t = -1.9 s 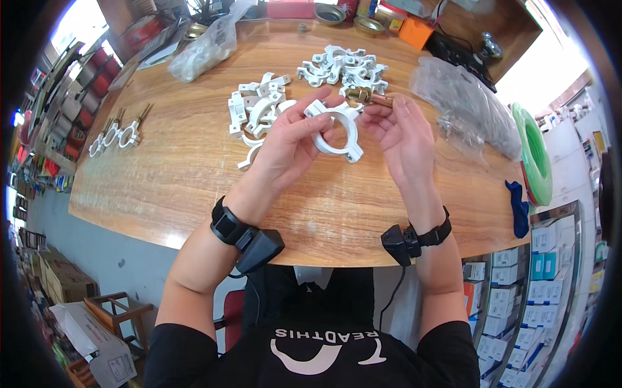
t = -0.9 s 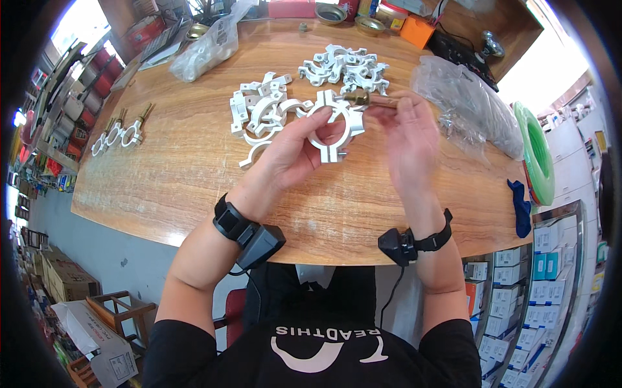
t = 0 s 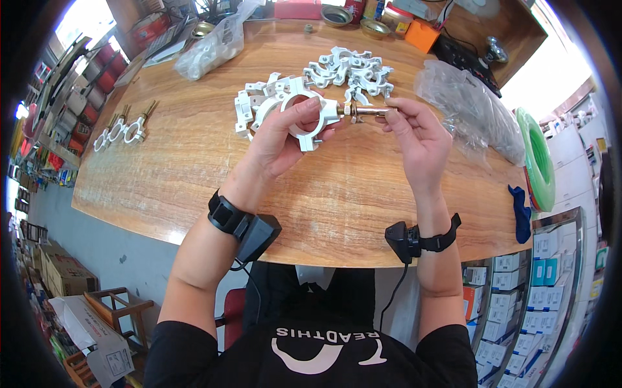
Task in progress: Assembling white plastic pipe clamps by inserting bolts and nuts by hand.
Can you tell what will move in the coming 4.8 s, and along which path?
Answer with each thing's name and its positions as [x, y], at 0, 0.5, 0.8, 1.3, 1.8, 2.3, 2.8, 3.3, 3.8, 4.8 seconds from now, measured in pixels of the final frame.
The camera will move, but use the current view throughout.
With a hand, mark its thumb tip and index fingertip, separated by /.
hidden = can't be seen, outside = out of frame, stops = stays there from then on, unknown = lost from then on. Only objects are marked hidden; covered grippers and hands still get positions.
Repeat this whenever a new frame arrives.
brass expansion bolt with nut: [367, 111] [359, 112] [360, 112] [359, 109] stops
right hand: [390, 114]/[388, 105] [381, 110]/[379, 107] [381, 117]/[378, 106] [378, 117]/[374, 109] [377, 118]/[373, 110] [379, 108]/[372, 111] [378, 109]/[372, 112] [378, 111]/[374, 115] [375, 110]/[372, 114] [375, 116]/[368, 114]

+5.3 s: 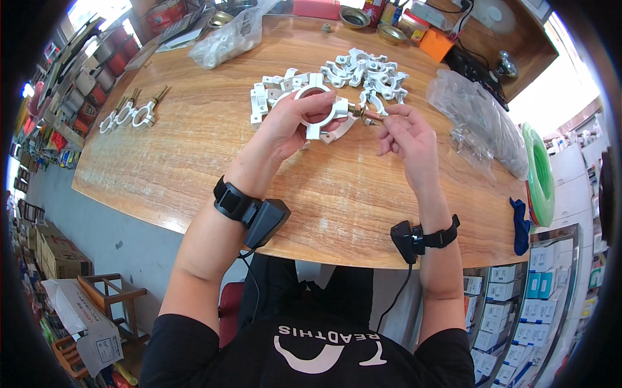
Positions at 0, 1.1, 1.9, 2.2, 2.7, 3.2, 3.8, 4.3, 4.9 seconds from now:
white plastic pipe clamp: [316, 106] [316, 106] [317, 109] [313, 107] [315, 112] [314, 111] [322, 126] [321, 122] [322, 116]
brass expansion bolt with nut: [370, 114] [372, 114] [377, 113] [381, 113] [376, 118] [376, 117] [381, 129] [375, 127] [378, 120]
left hand: [328, 94]/[333, 94] [329, 94]/[333, 95] [328, 98]/[335, 97] [320, 91]/[330, 93] [321, 97]/[332, 96] [321, 97]/[333, 98] [328, 104]/[341, 107] [330, 98]/[345, 112] [329, 98]/[340, 101]
right hand: [390, 117]/[385, 120] [392, 115]/[386, 122] [393, 120]/[387, 109] [398, 125]/[396, 109] [389, 129]/[388, 114] [390, 127]/[390, 113] [389, 144]/[397, 127] [391, 148]/[397, 132] [391, 134]/[396, 118]

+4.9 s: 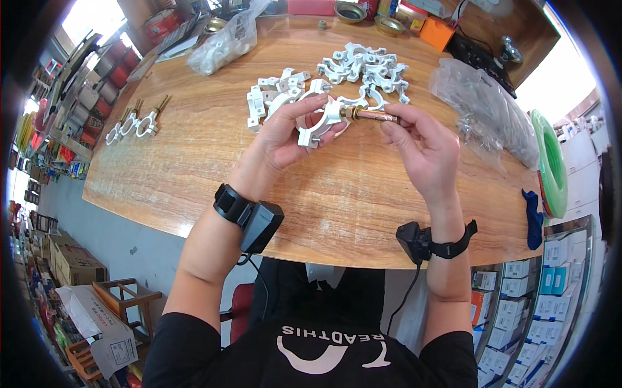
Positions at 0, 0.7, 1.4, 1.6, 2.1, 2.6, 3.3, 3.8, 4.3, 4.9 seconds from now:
right hand: [385, 129]/[389, 112] [392, 122]/[391, 106] [389, 115]/[386, 110] [391, 112]/[388, 112] [387, 115]/[385, 116] [386, 117]/[382, 122] [381, 122]/[382, 108] [394, 104]/[385, 110] [387, 116]/[384, 108] [384, 120]/[384, 109]

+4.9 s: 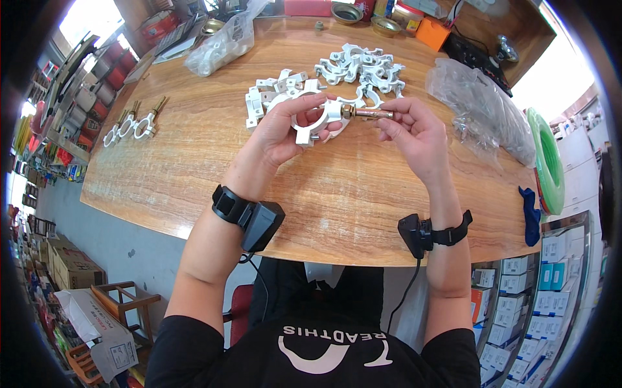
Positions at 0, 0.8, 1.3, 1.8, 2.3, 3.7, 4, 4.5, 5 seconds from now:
right hand: [383, 119]/[383, 109] [386, 117]/[384, 112] [384, 116]/[382, 111] [378, 121]/[378, 113] [380, 121]/[378, 125] [383, 117]/[382, 121] [379, 121]/[381, 123] [381, 119]/[382, 126] [380, 121]/[382, 135]

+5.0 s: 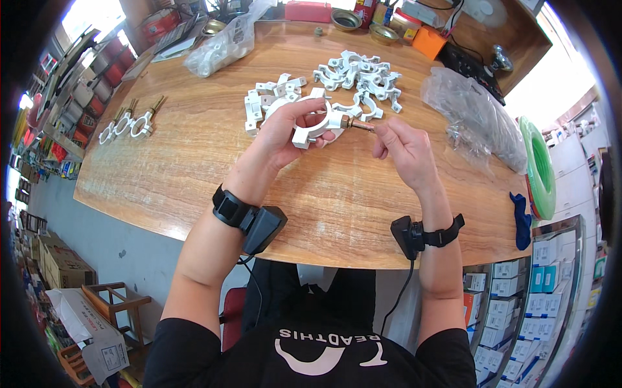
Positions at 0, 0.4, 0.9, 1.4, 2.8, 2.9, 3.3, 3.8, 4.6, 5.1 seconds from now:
white plastic pipe clamp: [312, 118] [312, 119] [312, 120] [316, 82] [135, 133] [136, 133] [147, 135] [148, 128] [143, 155] [146, 164]
brass expansion bolt with nut: [361, 125] [362, 126] [360, 127] [362, 107] [160, 130] [163, 129] [170, 123] [174, 115] [164, 168] [163, 187]
white pipe clamp with brass bolt: [144, 122] [144, 122] [144, 122] [144, 122] [144, 122] [144, 122] [144, 122] [144, 122] [161, 125] [161, 126]
white pipe clamp with brass bolt: [108, 133] [108, 133] [108, 133] [108, 133] [108, 133] [108, 133] [108, 133] [108, 133] [108, 133] [115, 117]
right hand: [379, 128]/[379, 142] [380, 127]/[381, 148] [379, 126]/[382, 152] [387, 114]/[369, 131] [351, 170]/[350, 169] [350, 170]/[350, 169] [348, 173]/[349, 170] [348, 175]/[349, 171] [356, 180]/[355, 173] [359, 181]/[357, 172]

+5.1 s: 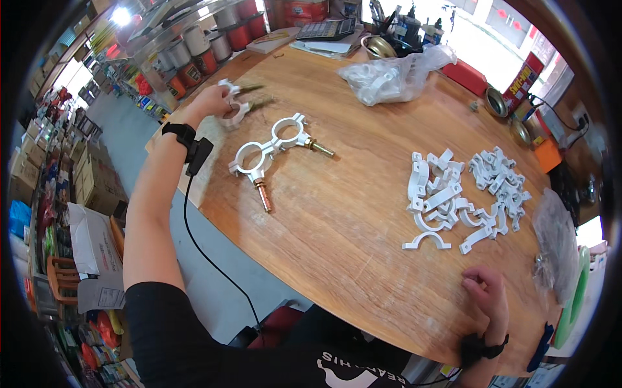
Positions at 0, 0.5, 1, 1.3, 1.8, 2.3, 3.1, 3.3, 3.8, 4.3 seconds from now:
white plastic pipe clamp: [251, 159] [251, 159] [251, 159] [251, 159] [251, 159] [263, 172] [170, 138] [161, 142] [156, 145] [156, 145]
brass expansion bolt with nut: [263, 195] [263, 195] [263, 195] [263, 195] [263, 195] [267, 207] [188, 146] [179, 147] [191, 137] hidden
white pipe clamp with brass bolt: [236, 113] [222, 106] [217, 110] [211, 112] [195, 118] [167, 129] [167, 129] [167, 129] [167, 129] hidden
white pipe clamp with brass bolt: [230, 89] [245, 91] [245, 91] [247, 89] [214, 97] [198, 105] [198, 105] [198, 105] [198, 105] hidden
left hand: [231, 109]/[227, 99] [217, 112]/[214, 106] [219, 103]/[218, 93] [230, 101]/[237, 90] [209, 105]/[205, 97] [247, 188]/[259, 175] [169, 143]/[170, 142] [163, 143]/[164, 144] [273, 139]/[283, 125] [248, 126]/[255, 120]

